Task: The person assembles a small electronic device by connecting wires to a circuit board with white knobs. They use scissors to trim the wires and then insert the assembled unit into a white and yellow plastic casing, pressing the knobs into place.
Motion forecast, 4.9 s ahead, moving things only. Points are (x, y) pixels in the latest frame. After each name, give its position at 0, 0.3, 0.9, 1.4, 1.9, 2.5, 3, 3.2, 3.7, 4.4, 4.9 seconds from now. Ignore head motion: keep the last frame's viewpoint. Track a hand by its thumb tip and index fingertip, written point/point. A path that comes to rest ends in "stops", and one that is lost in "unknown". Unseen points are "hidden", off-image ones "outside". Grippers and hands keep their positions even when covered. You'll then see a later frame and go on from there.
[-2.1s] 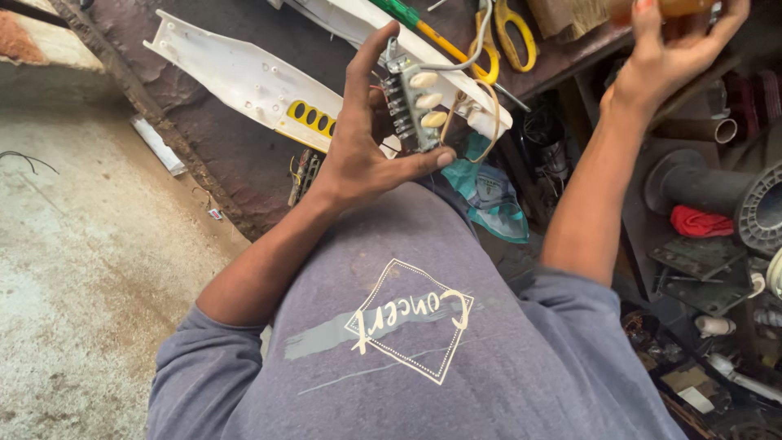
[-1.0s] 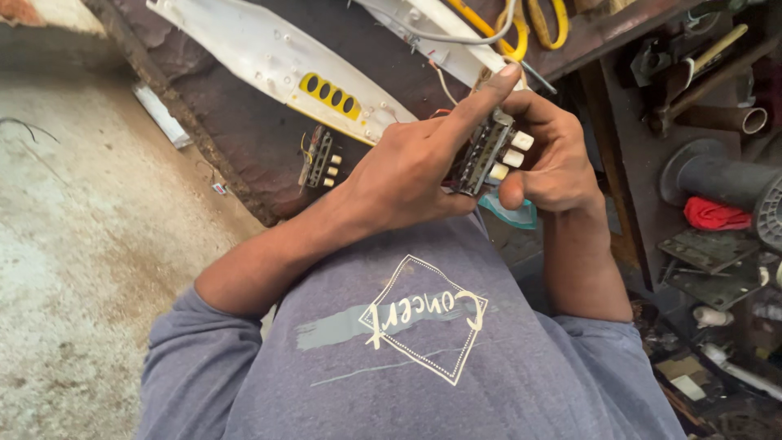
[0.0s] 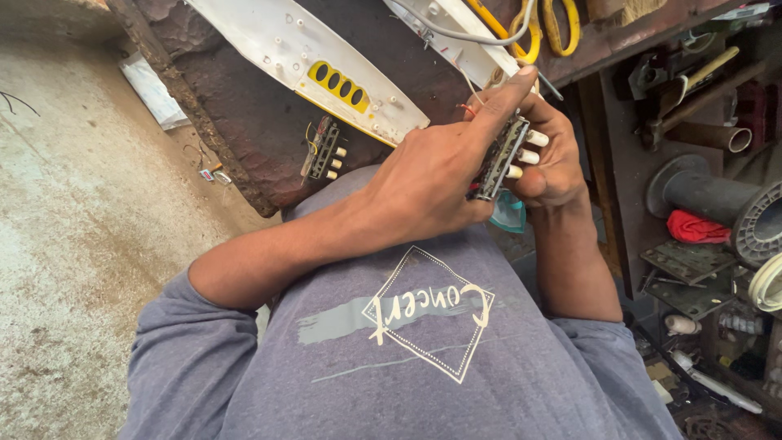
push-button switch with white knobs: (506, 159) (501, 160) (498, 153) (499, 152) (503, 152) (507, 162) (522, 175) (515, 179) (508, 174) (515, 175) (517, 169)
left hand: (483, 198)/(522, 59) (478, 198)/(514, 62) (486, 193)/(515, 48) (485, 196)/(509, 59) (476, 207)/(510, 55) (483, 207)/(523, 75) (475, 196)/(537, 106) (483, 211)/(534, 109) (473, 208)/(521, 106) (490, 214)/(531, 104) (493, 217)/(529, 96)
right hand: (539, 182)/(493, 96) (532, 183)/(489, 93) (531, 173)/(488, 92) (528, 184)/(528, 74) (527, 174)/(531, 68) (534, 187)/(539, 83) (537, 208)/(570, 99) (534, 212)/(561, 98) (535, 203)/(545, 95) (543, 207)/(545, 115) (522, 210)/(539, 113)

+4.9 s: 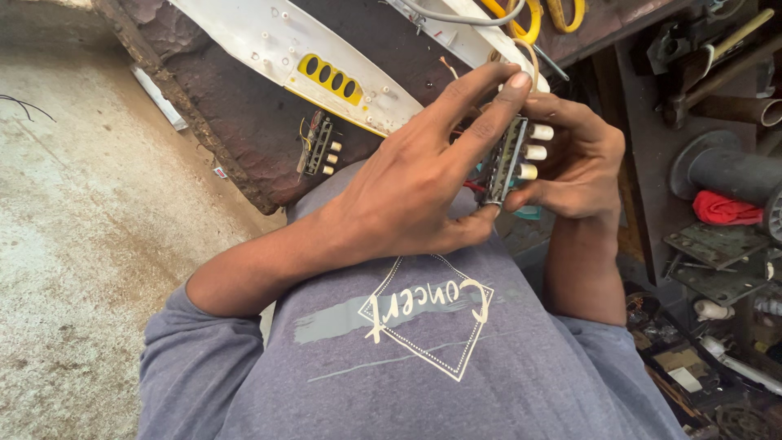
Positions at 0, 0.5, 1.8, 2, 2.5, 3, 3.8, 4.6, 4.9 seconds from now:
push-button switch with white knobs: (511, 160) (502, 168) (476, 175) (460, 136) (449, 138) (442, 152) (435, 162) (341, 30) (318, 39)
left hand: (489, 210)/(514, 84) (484, 215)/(523, 87) (465, 216)/(513, 103) (466, 196)/(468, 59) (456, 169)/(486, 80) (447, 192)/(451, 89) (426, 190)/(436, 136) (348, 54)/(313, 26) (238, 67)/(213, 63)
right hand: (519, 201)/(532, 100) (540, 169)/(523, 124) (536, 154)/(506, 85) (555, 126)/(526, 127) (462, 166)/(464, 141) (460, 178)/(459, 154) (450, 193)/(446, 169) (443, 84)/(446, 58) (400, 134)/(403, 119)

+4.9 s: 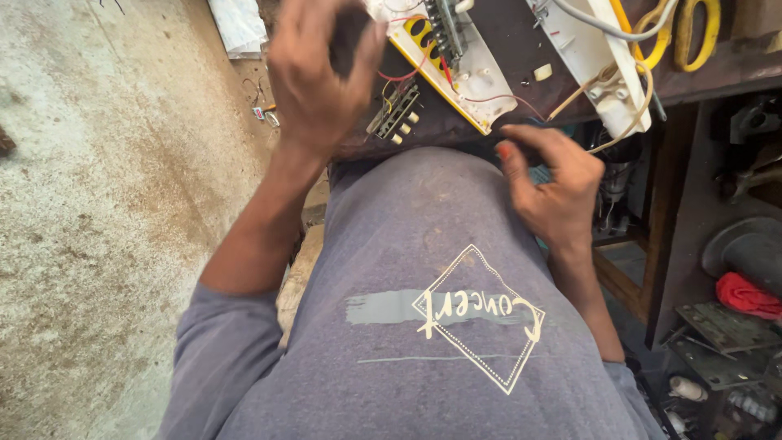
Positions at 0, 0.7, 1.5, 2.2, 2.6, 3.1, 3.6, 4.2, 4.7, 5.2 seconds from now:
worn push-button switch with cream knobs: (395, 114) (435, 114) (398, 212) (410, 232) (411, 234) (410, 233) (414, 233) (412, 236) (412, 229) (412, 223)
left hand: (375, 26)/(353, 15) (376, 95)/(346, 42) (381, 184)/(414, 149) (398, 206)/(407, 182) (401, 207)/(405, 184) (402, 208)/(401, 185) (402, 204)/(405, 185) (400, 210)/(408, 192) (398, 200)/(409, 177) (389, 199)/(428, 163)
right hand: (500, 143)/(510, 129) (411, 134)/(447, 77) (432, 217)/(418, 164) (430, 247)/(421, 180) (424, 258)/(419, 182) (435, 247)/(419, 184) (444, 229)/(428, 186) (446, 211)/(425, 183) (442, 259)/(419, 183) (432, 265)/(425, 179)

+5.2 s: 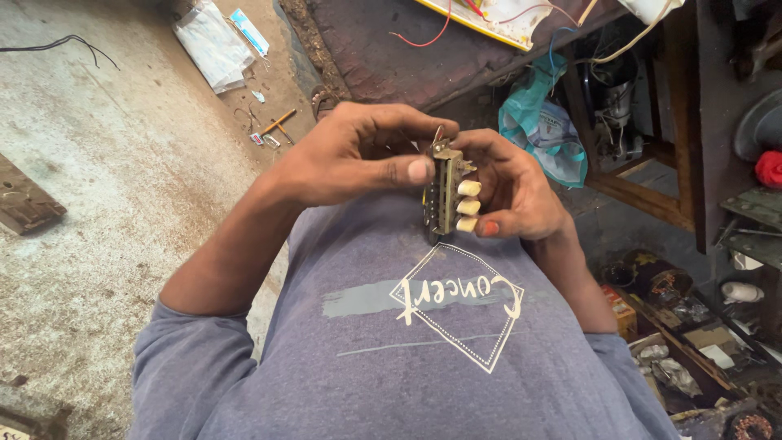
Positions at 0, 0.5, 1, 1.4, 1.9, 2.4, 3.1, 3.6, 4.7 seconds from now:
worn push-button switch with cream knobs: (447, 193) (467, 136) (475, 118) (493, 124) (537, 90) (461, 92) (388, 112) (433, 76) (450, 64)
small cream knob cap: hidden hidden outside outside outside outside outside hidden (480, 64)
left hand: (428, 171)/(454, 126) (456, 158)/(463, 82) (459, 116)/(451, 89) (466, 115)/(474, 105) (492, 104)/(498, 85) (436, 92)/(428, 75) (380, 66)/(408, 72) (398, 33)/(449, 28) (455, 88)/(451, 1)
right hand: (483, 226)/(451, 144) (453, 168)/(467, 100) (458, 144)/(484, 99) (480, 148)/(507, 103) (518, 115)/(548, 62) (467, 133)/(476, 41) (424, 124)/(425, 94) outside (490, 86)/(483, 44)

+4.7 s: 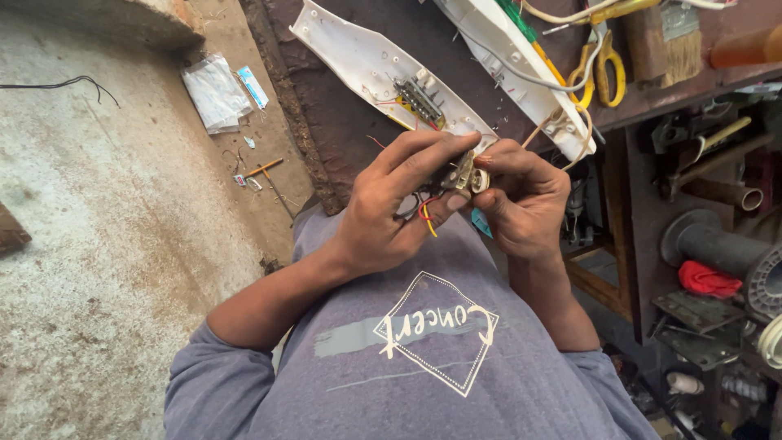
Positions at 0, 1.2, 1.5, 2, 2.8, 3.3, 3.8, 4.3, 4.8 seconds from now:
worn push-button switch with cream knobs: (457, 178) (430, 184) (417, 193) (418, 190) (419, 186) (416, 185) (366, 169) (426, 176) (612, 68)
small cream knob cap: (480, 180) (440, 185) (441, 195) (438, 188) (444, 185) (440, 179) (443, 178) (446, 176) (586, 56)
left hand: (460, 199)/(465, 142) (424, 180)/(443, 136) (430, 193)/(432, 128) (384, 152)/(406, 113) (368, 133)/(410, 124) (357, 129)/(411, 125) (372, 149)/(379, 131) (462, 143)/(452, 109) (476, 61)/outside
right hand: (487, 198)/(484, 164) (456, 199)/(461, 170) (446, 204)/(454, 146) (427, 205)/(448, 137) (417, 209)/(449, 130) (400, 219)/(436, 130) (481, 183)/(514, 133) (487, 176)/(493, 137) (669, 88)/(678, 79)

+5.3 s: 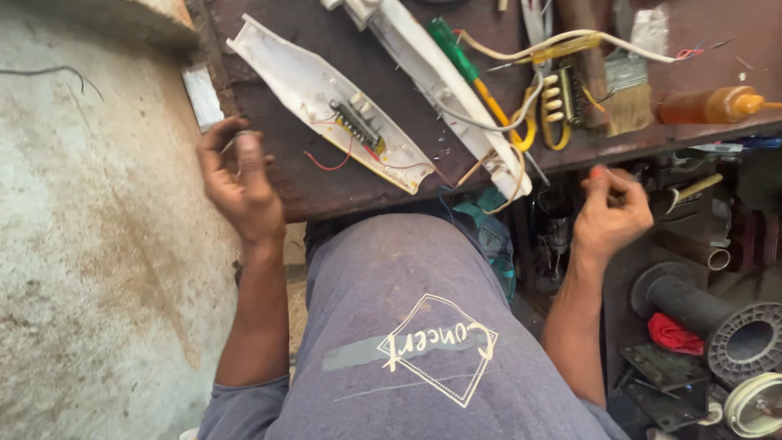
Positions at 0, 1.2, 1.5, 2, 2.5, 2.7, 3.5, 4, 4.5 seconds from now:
push-button switch with white knobs: (357, 122) (386, 108) (375, 129) (362, 136) (342, 136) (341, 134) (353, 168) (353, 154) (354, 166)
left hand: (250, 136)/(235, 119) (247, 167)/(246, 159) (350, 160)/(341, 109) (354, 157)/(362, 115) (331, 140)/(345, 106) (335, 152)/(341, 106) (355, 183)/(336, 172) (349, 175)/(345, 126) (356, 198)/(341, 132)
right hand: (606, 170)/(610, 178) (390, 136)/(396, 137) (386, 156)/(384, 155) (375, 171)/(378, 158) (356, 158)/(362, 146) (360, 155)/(366, 143) (375, 176)/(380, 173) (379, 174)/(385, 162) (382, 187)/(391, 178)

